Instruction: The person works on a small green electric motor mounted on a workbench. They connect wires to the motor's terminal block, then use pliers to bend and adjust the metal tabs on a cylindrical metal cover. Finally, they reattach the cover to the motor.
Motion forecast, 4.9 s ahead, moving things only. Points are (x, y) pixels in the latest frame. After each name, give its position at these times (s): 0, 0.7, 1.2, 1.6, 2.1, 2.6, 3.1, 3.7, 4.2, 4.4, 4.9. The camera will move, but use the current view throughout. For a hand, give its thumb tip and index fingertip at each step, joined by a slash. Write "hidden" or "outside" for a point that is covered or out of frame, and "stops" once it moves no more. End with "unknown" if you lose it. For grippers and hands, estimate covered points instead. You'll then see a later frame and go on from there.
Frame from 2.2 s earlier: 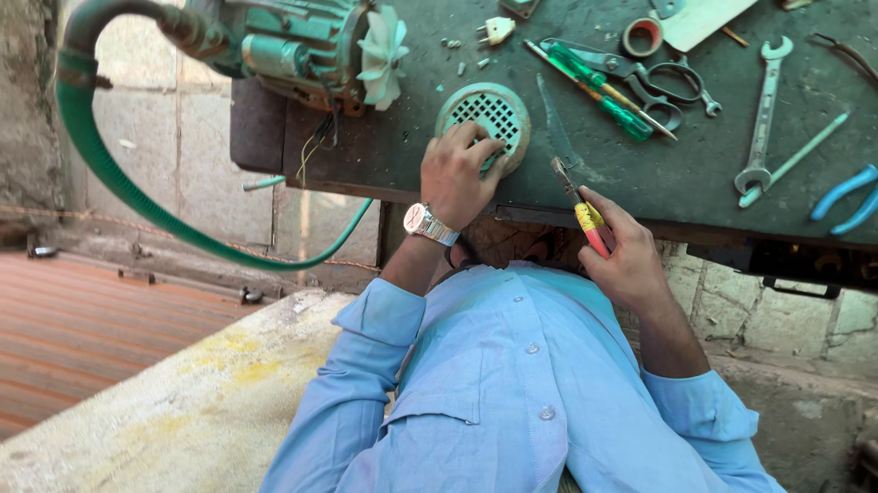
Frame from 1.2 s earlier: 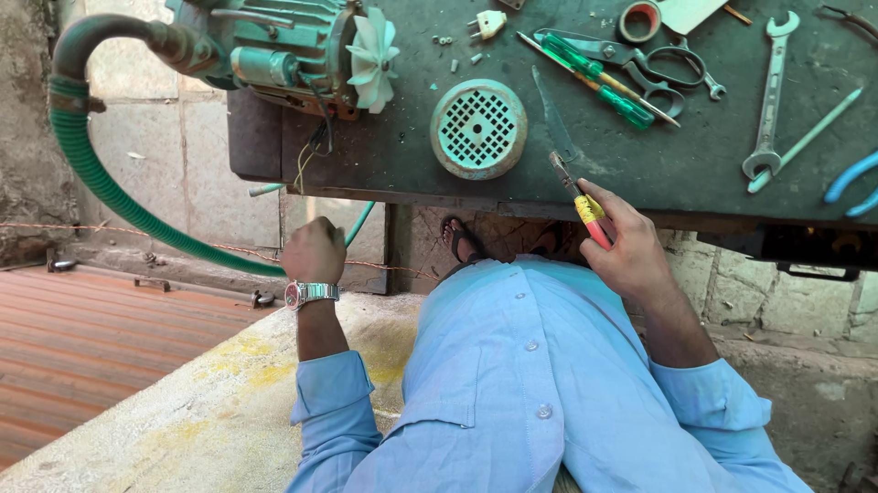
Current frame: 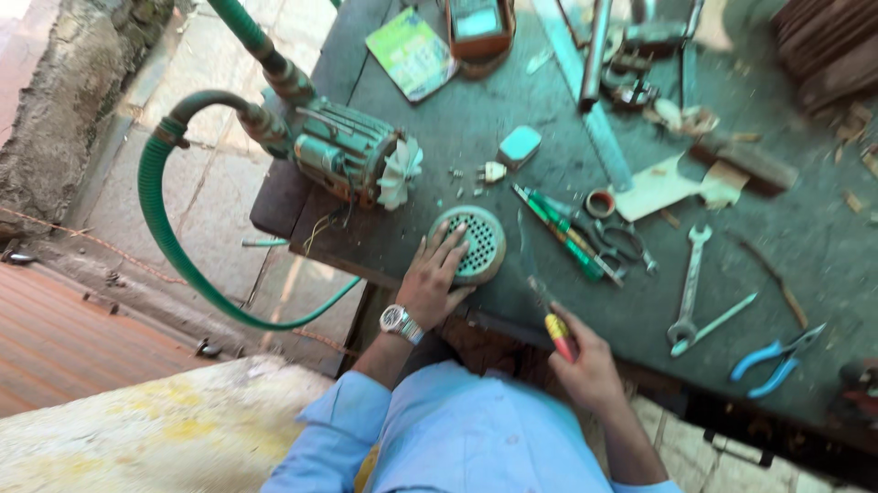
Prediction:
round perforated metal fan cover: (468, 245) (468, 245) (468, 245) (468, 245) (468, 245) (468, 245) (468, 245) (463, 267) (444, 242) (425, 239) (430, 239)
red and yellow handled pliers: (554, 326) (549, 296) (547, 298) (553, 290) (546, 297) (547, 300) (546, 294) (519, 301) (482, 259) stops
left hand: (470, 290)/(468, 243) (469, 277)/(458, 263) (475, 271)/(465, 264) (467, 276)/(464, 263) (463, 275)/(458, 262) (482, 296)/(495, 281) (489, 298)/(504, 272) (444, 260)/(443, 229) (382, 225)/(434, 221) (362, 210)/(422, 203) (364, 206)/(428, 202)
right hand: (558, 355)/(556, 304) (550, 328)/(562, 284) (547, 314)/(562, 285) (549, 305)/(563, 279) (545, 307)/(557, 280) (547, 313)/(560, 290) (546, 308)/(559, 284) (504, 305)/(525, 281) (420, 293)/(418, 281) (411, 288)/(408, 279) (469, 289)/(443, 250)

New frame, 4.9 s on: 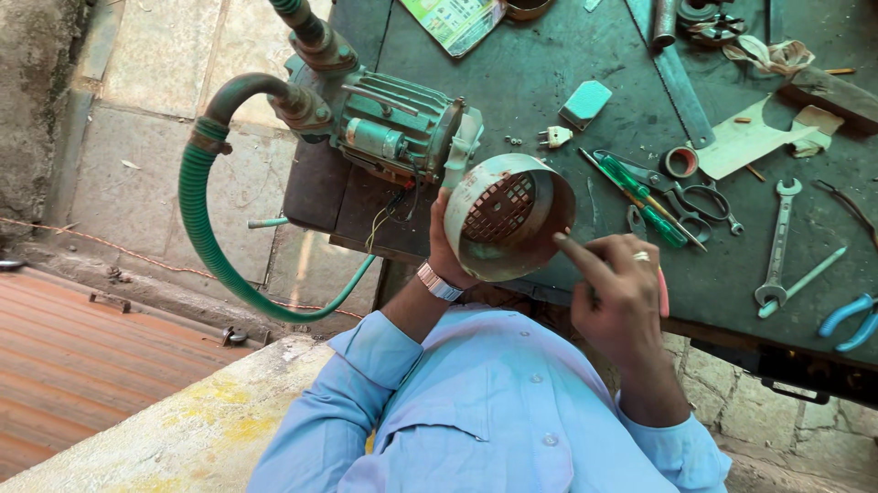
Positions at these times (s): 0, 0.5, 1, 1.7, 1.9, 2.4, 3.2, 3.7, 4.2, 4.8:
round perforated metal fan cover: (509, 216) (513, 208) (502, 189) (512, 193) (524, 206) (509, 216) (521, 214) (525, 218) (531, 222) (537, 230)
red and yellow handled pliers: (642, 236) (642, 236) (642, 236) (633, 254) (634, 251) (634, 286) (556, 284) (557, 281) (559, 287) (553, 289)
left hand: (434, 186)/(507, 175) (431, 191)/(495, 177) (418, 179)/(508, 159) (444, 178)/(516, 159) (459, 186)/(512, 179) (448, 201)/(502, 163) (503, 259)/(523, 157) (510, 263)/(525, 165) (518, 267)/(534, 165) (533, 279)/(547, 175)
right hand: (588, 279)/(561, 239) (554, 296)/(526, 264) (527, 286)/(523, 240) (612, 283)/(641, 254) (620, 278)/(649, 250) (645, 310)/(613, 277) (550, 298)/(552, 266) (549, 295)/(551, 264) (545, 294)/(546, 259) (523, 297)/(534, 297)

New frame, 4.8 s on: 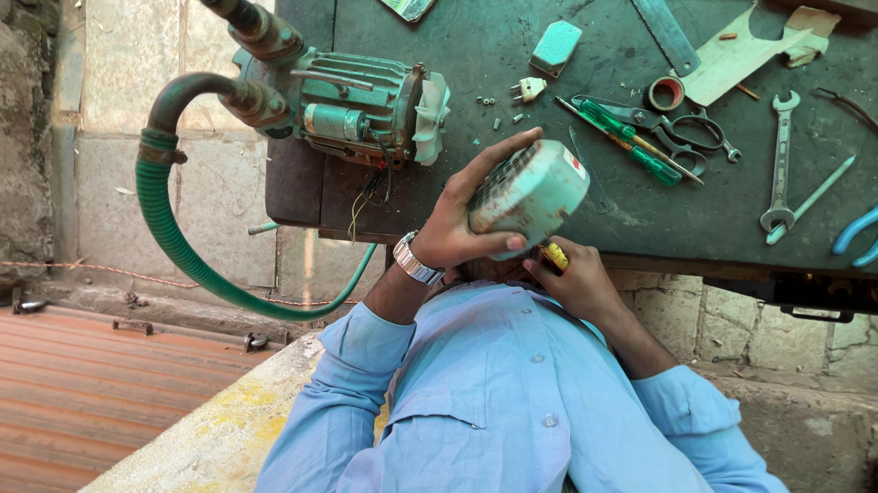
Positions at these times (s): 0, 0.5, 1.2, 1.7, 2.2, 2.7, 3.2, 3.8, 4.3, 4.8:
round perforated metal fan cover: (531, 194) (500, 170) (490, 167) (523, 186) (515, 179) (521, 179) (525, 187) (476, 168) (467, 151) (487, 153)
red and yellow handled pliers: (553, 253) (564, 236) (556, 238) (555, 242) (559, 231) (556, 238) (553, 244) (560, 232) (590, 239) (563, 242)
left hand: (525, 248)/(526, 136) (479, 206)/(490, 109) (452, 187)/(470, 110) (519, 231)/(514, 131) (507, 227)/(501, 123) (511, 228)/(505, 124) (522, 236)/(514, 136) (429, 187)/(445, 118) (383, 150)/(429, 123) (408, 155)/(476, 122)
right hand: (526, 265)/(538, 263) (549, 245)/(545, 234) (542, 246)/(543, 223) (539, 245)/(544, 245) (542, 240)/(545, 237) (540, 244)/(541, 234) (533, 250)/(539, 254) (545, 243)/(538, 242) (569, 240)/(564, 225) (541, 244)/(541, 236)

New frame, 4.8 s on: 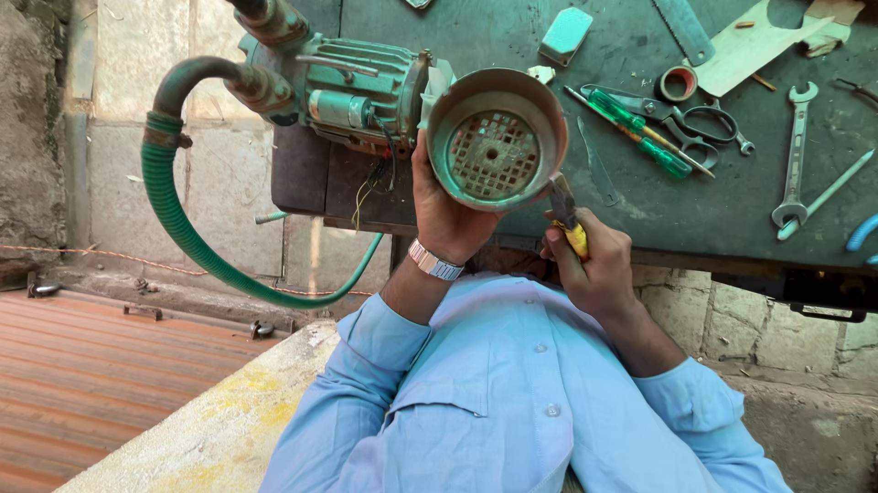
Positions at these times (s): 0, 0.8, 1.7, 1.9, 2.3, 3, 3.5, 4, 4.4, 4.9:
round perforated metal fan cover: (497, 140) (497, 140) (527, 164) (514, 154) (500, 141) (499, 145) (497, 137) (504, 134) (504, 147) (506, 148)
red and yellow handled pliers: (572, 230) (592, 225) (604, 207) (599, 208) (589, 245) (599, 268) (564, 241) (592, 255) (655, 304) (595, 259)
left hand: (417, 140)/(486, 108) (415, 138)/(486, 105) (438, 142)/(506, 127) (423, 144)/(493, 118) (421, 144)/(489, 109) (418, 148)/(466, 115) (420, 151)/(466, 119) (423, 152)/(471, 122) stops
right hand: (549, 233)/(550, 225) (568, 229)/(562, 220) (568, 222)/(573, 216) (569, 240)/(577, 211) (570, 250)/(567, 225) (574, 256)/(575, 230) (552, 250)/(556, 237) (572, 253)/(571, 233) (636, 295)/(648, 256) (570, 256)/(580, 233)

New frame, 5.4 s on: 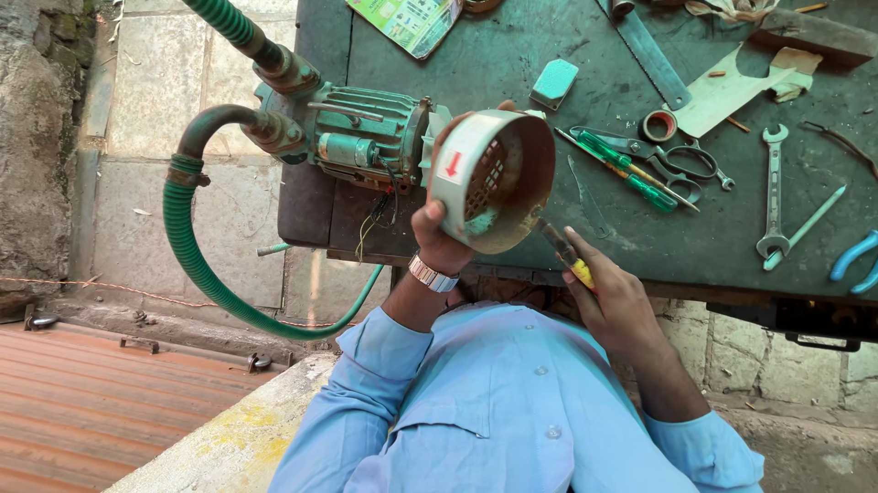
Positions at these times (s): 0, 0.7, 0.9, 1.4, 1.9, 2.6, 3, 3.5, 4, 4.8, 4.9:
round perforated metal fan cover: (491, 181) (543, 212) (546, 214) (557, 200) (608, 194) stops
red and yellow handled pliers: (573, 263) (571, 270) (568, 273) (630, 250) (645, 226) (627, 218) stops
small teal terminal box cover: (554, 82) (554, 82) (554, 82) (554, 82) (554, 82) (554, 82) (554, 82) (554, 82) (554, 82) (524, 158) (514, 163)
bunch of thin motor wires: (370, 220) (370, 220) (370, 220) (370, 220) (370, 220) (372, 205) (351, 206) (357, 206) (381, 193) (394, 194) (391, 191)
left hand: (434, 209)/(469, 125) (511, 257)/(529, 159) (516, 258)/(533, 163) (557, 257)/(572, 183) (519, 244)/(514, 218) (377, 205)/(363, 201) (349, 197)/(355, 197) (350, 192)/(356, 193) (381, 197)/(384, 211) (397, 193)/(398, 201) (393, 193)/(395, 202)
right hand: (566, 275)/(571, 226) (550, 277)/(557, 260) (551, 276)/(553, 262) (616, 257)/(625, 241) (630, 246)/(659, 217) (464, 237)/(466, 213) (494, 218)/(491, 203) (481, 205)/(480, 193) (524, 107)/(533, 72) (502, 171)/(509, 113) (507, 168)/(495, 127)

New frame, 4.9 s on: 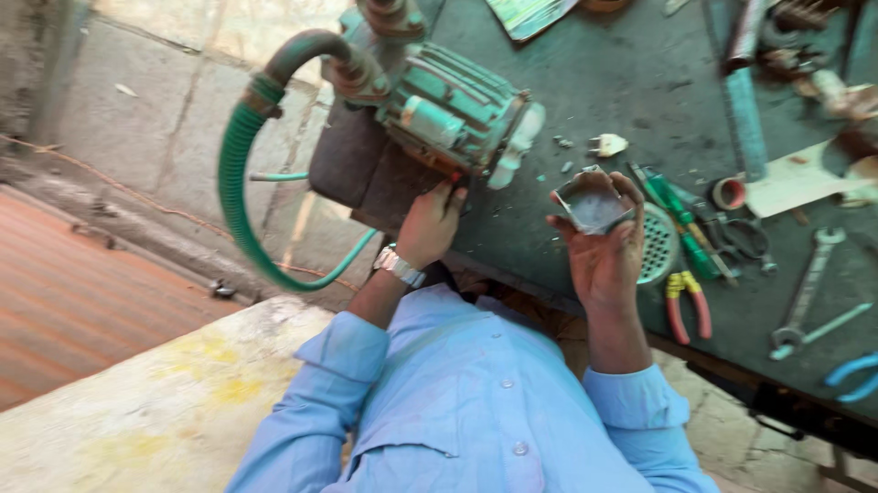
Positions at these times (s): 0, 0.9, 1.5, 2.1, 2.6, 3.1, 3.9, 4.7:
small teal terminal box cover: (594, 204) (502, 232) (498, 223) (493, 206) (479, 200) (471, 186) (477, 182) (480, 186)
bunch of thin motor wires: (454, 185) (430, 218) (427, 213) (425, 210) (418, 225) (424, 224) (438, 204) (425, 213)
left hand: (461, 191)/(454, 198) (422, 203)/(436, 199) (424, 200)/(434, 187) (423, 198)/(436, 183) (428, 200)/(439, 188) (432, 197)/(436, 206) (435, 182)/(449, 189) (439, 185)/(448, 180)
right hand: (629, 231)/(616, 177) (511, 213)/(486, 200) (462, 217)/(491, 188) (456, 219)/(460, 193) (441, 219)/(454, 189) (452, 209)/(451, 185) (449, 198)/(454, 184) (455, 195)/(469, 187)

